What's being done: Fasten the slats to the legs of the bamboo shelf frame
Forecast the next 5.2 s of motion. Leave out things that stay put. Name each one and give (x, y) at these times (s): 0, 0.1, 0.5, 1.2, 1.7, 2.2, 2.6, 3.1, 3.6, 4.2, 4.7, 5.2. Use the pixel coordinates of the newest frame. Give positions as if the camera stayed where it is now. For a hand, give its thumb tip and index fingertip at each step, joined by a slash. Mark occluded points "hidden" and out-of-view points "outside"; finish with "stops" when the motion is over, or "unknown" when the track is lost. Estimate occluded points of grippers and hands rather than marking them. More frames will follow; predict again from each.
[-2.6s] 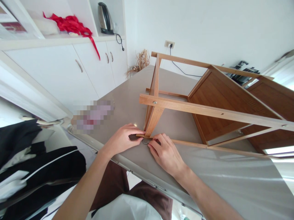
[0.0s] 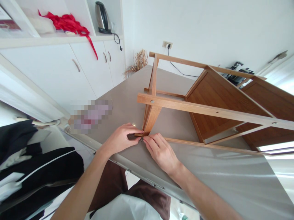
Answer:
right hand: (147, 143)/(143, 139) (148, 143)/(145, 142) (150, 144)/(148, 144) (151, 144)/(148, 144) (152, 144)/(148, 145) (152, 143)/(150, 144) (152, 143)/(150, 144) (150, 145)/(148, 146) (152, 143)/(148, 143) (150, 144)/(147, 143) (148, 143)/(145, 141) (149, 143)/(148, 145)

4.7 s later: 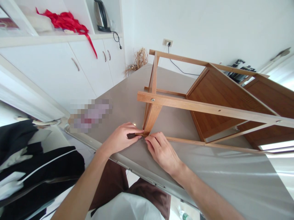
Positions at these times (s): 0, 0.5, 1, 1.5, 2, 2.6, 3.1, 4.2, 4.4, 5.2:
small metal hex key: (143, 139) (144, 141) (144, 144) (145, 141) (144, 139) (144, 139) (145, 140) (142, 146) (144, 143) (144, 140)
right hand: (149, 142)/(145, 141) (150, 143)/(149, 145) (153, 144)/(150, 145) (151, 142)/(148, 143) (150, 142)/(148, 143) (149, 143)/(147, 144) (151, 141)/(150, 142) (148, 146)/(147, 148) (150, 145)/(148, 146) (149, 143)/(147, 144)

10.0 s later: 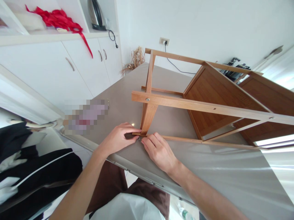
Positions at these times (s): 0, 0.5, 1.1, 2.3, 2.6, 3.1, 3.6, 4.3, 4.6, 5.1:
small metal hex key: (140, 140) (141, 141) (140, 142) (140, 139) (140, 139) (140, 143) (140, 140) (140, 139) (140, 141) (137, 147)
right hand: (145, 144)/(142, 143) (146, 143)/(144, 144) (147, 144)/(144, 146) (144, 142)/(144, 143) (144, 142)/(144, 143) (145, 145)/(143, 146) (146, 143)/(144, 145) (145, 142)/(142, 143) (145, 143)/(145, 145) (143, 149)/(141, 150)

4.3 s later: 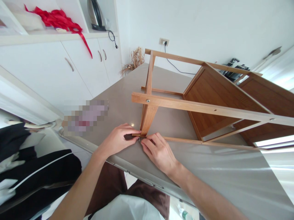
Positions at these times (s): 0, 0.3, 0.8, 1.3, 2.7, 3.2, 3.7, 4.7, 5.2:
small metal hex key: (140, 141) (140, 142) (137, 148) (141, 142) stops
right hand: (145, 144)/(142, 144) (145, 144)/(145, 146) (143, 150)/(141, 151) (144, 144)/(143, 144) (144, 143)/(142, 142) (145, 143)/(144, 144) stops

